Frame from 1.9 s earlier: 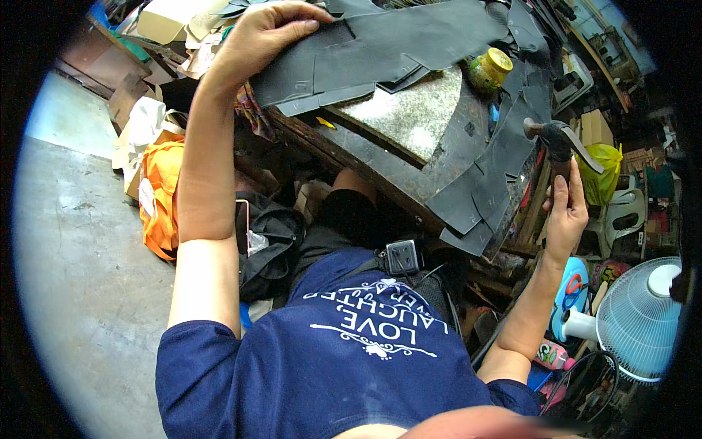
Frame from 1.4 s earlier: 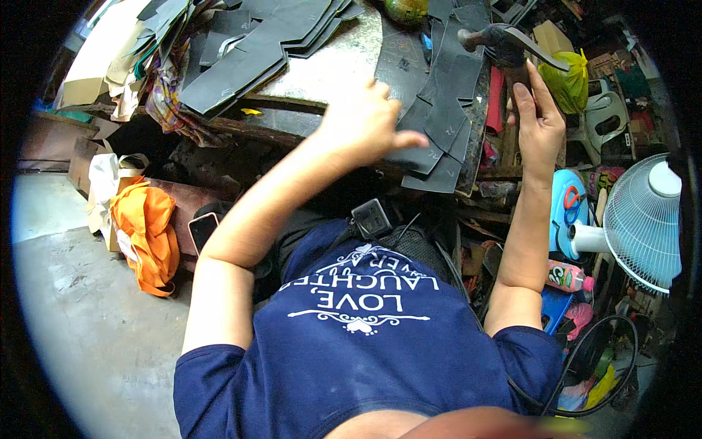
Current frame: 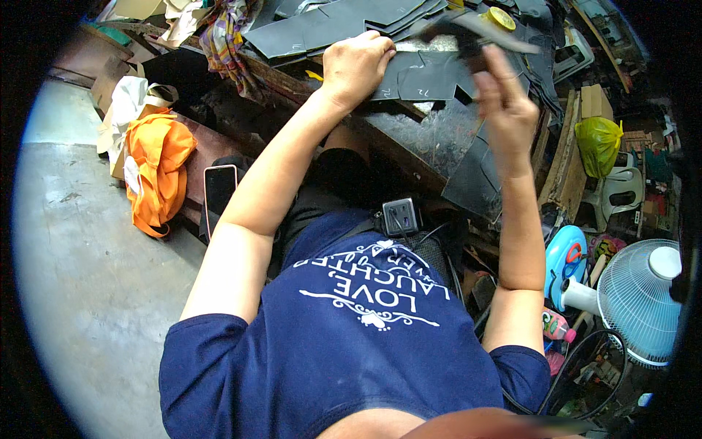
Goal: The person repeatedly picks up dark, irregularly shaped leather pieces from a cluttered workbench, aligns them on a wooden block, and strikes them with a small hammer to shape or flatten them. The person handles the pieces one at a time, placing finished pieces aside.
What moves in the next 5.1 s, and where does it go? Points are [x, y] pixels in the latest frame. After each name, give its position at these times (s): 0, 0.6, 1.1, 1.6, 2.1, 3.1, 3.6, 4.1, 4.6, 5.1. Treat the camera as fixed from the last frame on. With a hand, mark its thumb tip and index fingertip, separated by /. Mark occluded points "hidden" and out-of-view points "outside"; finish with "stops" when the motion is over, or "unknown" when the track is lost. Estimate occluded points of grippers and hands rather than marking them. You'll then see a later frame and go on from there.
claw hammer with wooden handle: [478, 55] [463, 91] [435, 65] [446, 64] [503, 58] [554, 119] [567, 133] [562, 131] [446, 72] [465, 68]
dark notched leather piece: [439, 75] [425, 66] [370, 89] [370, 91] [370, 87] outside [342, 15] stops
dark notched leather piece: [483, 176] [483, 176] [483, 176] [483, 176] [483, 176] [483, 176] [483, 176] [497, 115] [428, 87] [427, 80]
left hand: [393, 52]/[390, 47] [382, 52]/[378, 47] [307, 82]/[304, 79] [306, 76]/[302, 72] [298, 74]/[295, 72] outside [455, 147]/[433, 111] [451, 122]/[452, 106] [390, 67]/[387, 54] [393, 56]/[388, 49]
right hand: [465, 74]/[472, 47] [471, 111]/[474, 85] [450, 79]/[454, 54] [455, 80]/[458, 54] [498, 88]/[506, 61] [554, 142]/[565, 124] [561, 152]/[575, 135] [555, 151]/[569, 134] [454, 83]/[457, 59] [475, 89]/[482, 62]

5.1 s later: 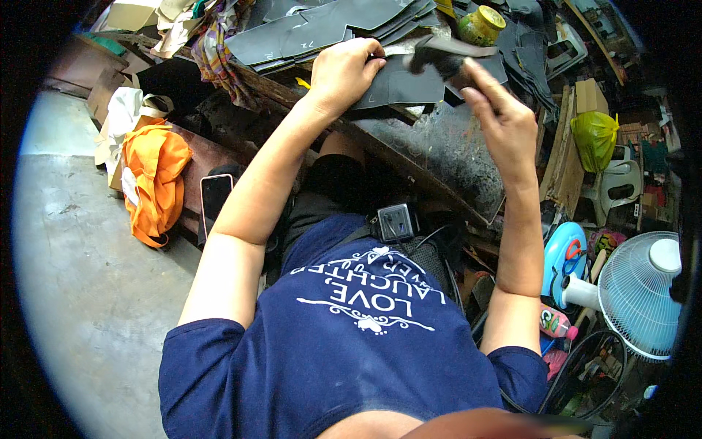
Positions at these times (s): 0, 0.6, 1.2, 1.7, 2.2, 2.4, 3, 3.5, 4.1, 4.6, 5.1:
claw hammer with wooden handle: [455, 69] [448, 93] [449, 65] [482, 47] [462, 73] [495, 97] [488, 111] [488, 113] [520, 117] stops
dark notched leather piece: [417, 83] [432, 72] [371, 95] [361, 92] [364, 80] [345, 69] [369, 17] [393, 56] [412, 64] [470, 51] [458, 27]
stack of dark leather pieces: [340, 31] [340, 31] [340, 31] [340, 31] [340, 31] [340, 31] [340, 31] [374, 33] [402, 53] [459, 45] [432, 10]
left hand: [384, 60]/[378, 53] [381, 63]/[377, 58] [313, 90]/[310, 83] [291, 92]/[289, 85] [294, 90]/[292, 82] [295, 86]/[296, 74] [324, 47]/[296, 16] [348, 79]/[331, 25] [392, 89]/[370, 45] [442, 91]/[426, 36] [433, 70]/[409, 35]
right hand: [466, 90]/[472, 62] [441, 112]/[444, 84] [453, 81]/[457, 53] [467, 74]/[472, 49] [473, 100]/[478, 79] [495, 118]/[503, 96] [492, 144]/[500, 117] [492, 143]/[501, 117] [425, 106]/[437, 80] [468, 73]/[460, 66] [447, 55]/[450, 42]

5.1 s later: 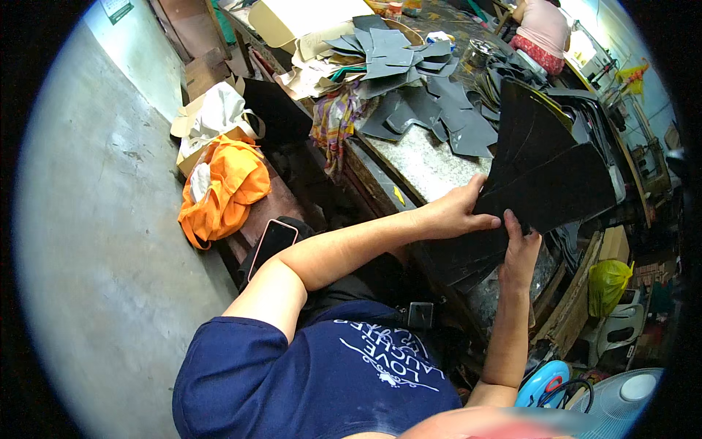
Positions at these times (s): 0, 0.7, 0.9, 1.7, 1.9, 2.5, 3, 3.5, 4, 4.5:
claw hammer with wooden handle: [538, 293] [538, 293] [538, 293] [522, 271] [521, 276] [567, 276] [518, 253] [514, 255] [549, 261] [532, 251]
dark notched leather piece: [526, 203] [320, 37] [328, 32] [326, 47] [326, 47] [326, 47] hidden hidden hidden hidden
stack of dark leather pieces: [516, 187] [316, 37] [323, 34] [319, 57] stops
dark notched leather piece: [386, 53] [386, 53] [386, 53] [394, 55] [396, 52] [493, 202] [477, 205] [487, 199] [461, 212] [445, 223]
left hand: [495, 224]/[488, 185] [320, 41]/[304, 36] [324, 64]/[300, 54] [391, 82]/[368, 59] [385, 75]/[368, 54] [464, 201]/[469, 178] [441, 190]/[454, 171] [451, 179]/[459, 163] [422, 199]/[431, 186] [400, 210]/[410, 194]
right hand: [509, 213]/[515, 200] [512, 256]/[523, 233] [524, 267]/[538, 247] [516, 297]/[530, 283] [517, 295]/[530, 282] [549, 289]/[554, 276] [506, 229]/[516, 207] [494, 240]/[504, 217] [524, 240]/[537, 219] [505, 236]/[515, 214]

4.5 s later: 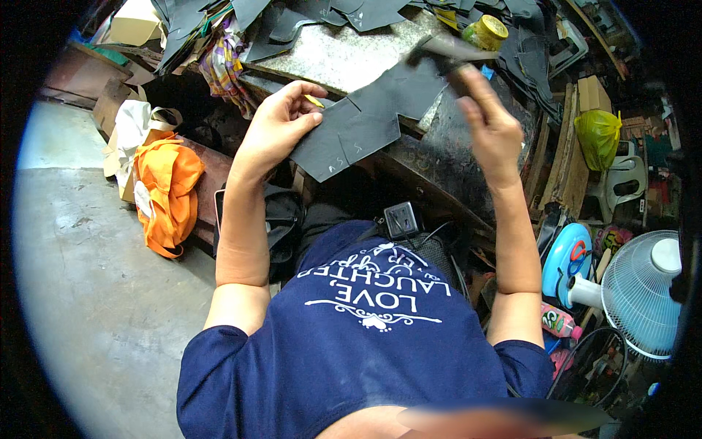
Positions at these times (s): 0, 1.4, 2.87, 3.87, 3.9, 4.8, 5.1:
claw hammer with wooden handle: [457, 72] [495, 102] [497, 99] [503, 98] [503, 97] [518, 101] [519, 100]
dark notched leather piece: [378, 108] outside [181, 13] stops
dark notched leather piece: [362, 1] [362, 1] [362, 1] [366, 4] [367, 3] [420, 48] [411, 45]
left hand: [321, 116]/[325, 95] [149, 16]/outside [351, 13]/[333, 11] [388, 41]/[378, 32] [389, 40]/[379, 34] [406, 37]/[402, 31] [358, 24]/outside
right hand: [458, 99]/[461, 71] [506, 123]/[508, 111] [506, 123]/[508, 111] [505, 124]/[505, 110] [505, 124]/[505, 111] [519, 126]/[519, 113] [519, 126]/[518, 113]

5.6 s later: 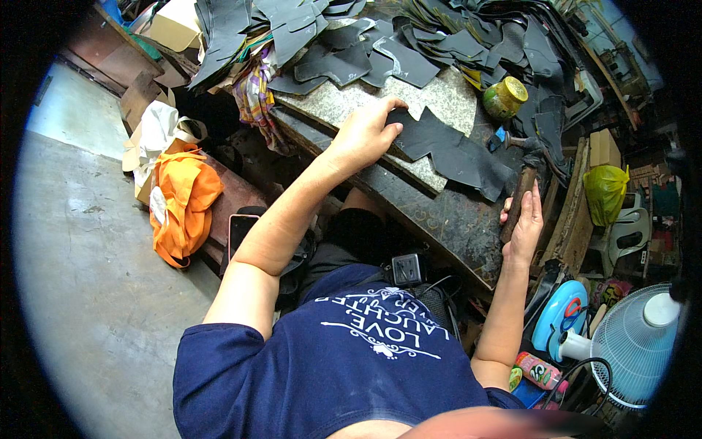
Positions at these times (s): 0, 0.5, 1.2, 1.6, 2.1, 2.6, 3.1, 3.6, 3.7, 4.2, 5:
claw hammer with wooden handle: [528, 176] [530, 178] [533, 176] [531, 179] [529, 179] [531, 177] [530, 177] [542, 182] [548, 184] [481, 137] [446, 169]
dark notched leather piece: [450, 151] [428, 105] [441, 86] stops
dark notched leather piece: [335, 64] [335, 64] [335, 64] [335, 64] [335, 64] [344, 35] [320, 10] [439, 138] [413, 173] [427, 154] [463, 149]
left hand: [400, 127]/[404, 106] [368, 95]/[370, 80] [424, 142]/[412, 102] [418, 162]/[405, 151] [379, 96]/[352, 75] [375, 55]/[363, 51] [288, 20]/[281, 15] [357, 137]/[370, 118] [350, 155]/[362, 141] [372, 143]/[380, 130] [398, 118]/[408, 108]
right hand: [528, 190]/[529, 176] [530, 192]/[532, 178] [531, 193]/[534, 180] [531, 191]/[533, 178] [531, 191]/[534, 176] [531, 190]/[533, 176] [530, 191]/[533, 178] [541, 197]/[541, 182] [545, 196]/[543, 182] [477, 168]/[488, 137] [457, 187]/[461, 156]

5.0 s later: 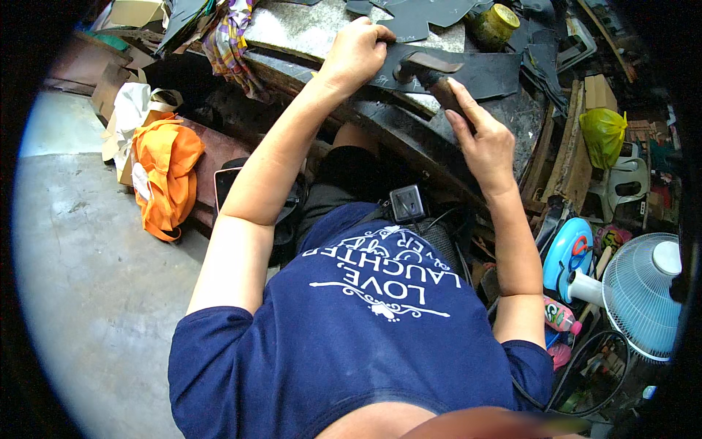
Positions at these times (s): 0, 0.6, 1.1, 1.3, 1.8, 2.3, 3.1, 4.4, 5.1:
claw hammer with wooden handle: [441, 88] [477, 77] [461, 52] [441, 68] [492, 63] [473, 96] [509, 98] [526, 62] [474, 80]
dark notched leather piece: [455, 72] [391, 83] [369, 92] [367, 95] [356, 93] [364, 84] [171, 6] stops
dark notched leather piece: hidden hidden hidden hidden hidden hidden outside [422, 65] [440, 60]
left hand: [382, 44]/[392, 34] [322, 69]/[333, 57] [291, 89]/[302, 75] [288, 88]/[299, 75] [270, 88]/[282, 76] [279, 80]/[292, 63] [166, 39]/[161, 34] [358, 89]/[368, 77] [381, 61]/[389, 48]
right hand: [455, 106]/[456, 73] [487, 107]/[495, 76] [459, 82]/[467, 50] [453, 88]/[455, 58] [490, 95]/[505, 66] [486, 119]/[495, 92] [511, 117]/[513, 104] [513, 89]/[527, 60] [475, 112]/[487, 77]

